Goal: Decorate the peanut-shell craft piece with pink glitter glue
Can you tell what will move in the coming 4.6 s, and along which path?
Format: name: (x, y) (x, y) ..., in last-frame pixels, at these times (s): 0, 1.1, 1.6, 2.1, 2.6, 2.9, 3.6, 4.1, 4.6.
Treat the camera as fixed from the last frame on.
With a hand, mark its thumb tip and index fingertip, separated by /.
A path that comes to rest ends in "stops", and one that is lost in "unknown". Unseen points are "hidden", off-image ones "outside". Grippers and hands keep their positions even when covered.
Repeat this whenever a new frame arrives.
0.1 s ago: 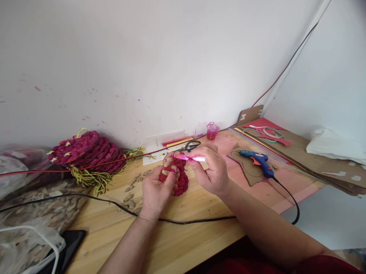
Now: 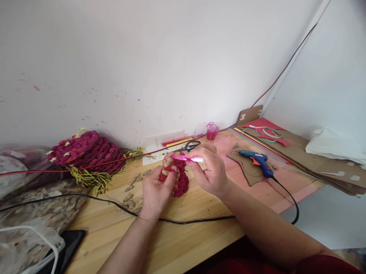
left hand: (175, 171)/(174, 176) (176, 168)/(174, 171) (174, 168)/(173, 169) (175, 168)/(174, 169) (174, 168)/(173, 167) stops
right hand: (189, 160)/(186, 160) (185, 164)/(184, 164) (185, 164)/(183, 164) (185, 163)/(182, 164) (190, 154)/(189, 155) (192, 153)/(190, 152) (191, 154)/(189, 154) (188, 157)/(186, 157) (188, 158)/(186, 159)

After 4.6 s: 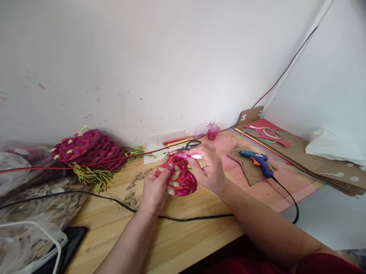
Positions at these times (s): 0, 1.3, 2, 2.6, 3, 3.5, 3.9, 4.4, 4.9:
pink and white glitter glue pen: (188, 156) (191, 151) (191, 151) (190, 153) (191, 152) (194, 149) stops
left hand: (176, 165)/(174, 165) (175, 166)/(174, 168) (176, 166)/(174, 167) (177, 168)/(176, 174) stops
right hand: (189, 157)/(187, 157) (195, 149)/(194, 148) (194, 149)/(193, 148) (193, 153)/(192, 153) (195, 151)/(193, 151) (198, 147)/(196, 147) stops

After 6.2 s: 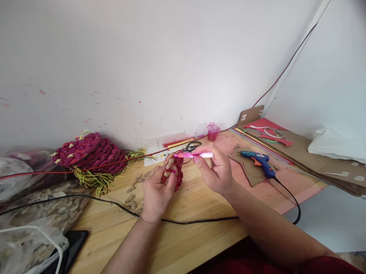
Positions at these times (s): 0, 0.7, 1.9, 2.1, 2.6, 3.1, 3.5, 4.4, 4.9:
pink and white glitter glue pen: (194, 155) (193, 161) (197, 152) (197, 152) (199, 151) (198, 152) (198, 151) (200, 147) (199, 148)
left hand: (174, 171)/(174, 175) (173, 170)/(175, 169) (173, 170)/(175, 173) (173, 170)/(174, 174) (173, 169)/(173, 174) (172, 169)/(173, 174) (173, 169)/(171, 177) (171, 169)/(171, 167) (172, 166)/(172, 166)
right hand: (195, 157)/(193, 156) (193, 163)/(189, 160) (199, 154)/(197, 152) (199, 152)/(198, 151) (201, 151)/(199, 150) (200, 152)/(199, 150) (201, 151)/(200, 150) (203, 146)/(202, 145) (202, 147)/(201, 146)

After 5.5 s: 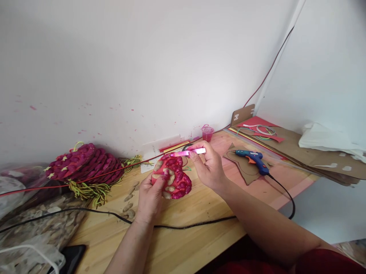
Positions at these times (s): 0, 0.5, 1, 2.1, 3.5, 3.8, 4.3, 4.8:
pink and white glitter glue pen: (189, 152) (189, 153) (189, 150) (190, 150) (185, 155) (182, 158) stops
left hand: (167, 171)/(167, 168) (170, 173)/(167, 169) (170, 172)/(168, 170) (171, 173)/(169, 171) (171, 172)/(167, 173) (170, 173)/(166, 174) stops
right hand: (192, 151)/(190, 151) (190, 153)/(189, 152) (191, 150)/(190, 150) (191, 149)/(191, 149) (187, 155)/(187, 155) (185, 158)/(184, 158) stops

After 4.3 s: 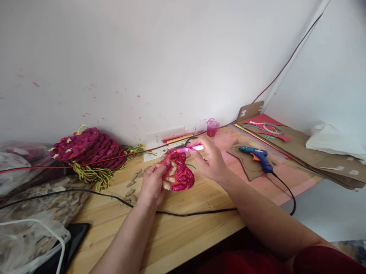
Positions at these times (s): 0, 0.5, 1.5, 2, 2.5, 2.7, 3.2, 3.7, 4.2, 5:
pink and white glitter glue pen: (188, 149) (187, 149) (184, 155) (185, 154) (184, 154) (184, 154) (184, 154) (185, 154) (187, 152) (183, 156)
right hand: (191, 149)/(189, 149) (190, 149)/(189, 149) (187, 155)/(184, 157) (187, 154)/(184, 155) (186, 154)/(184, 156) (186, 154)/(183, 157) (186, 153)/(184, 156) (187, 154)/(185, 156) (188, 152)/(186, 154) (185, 156)/(182, 159)

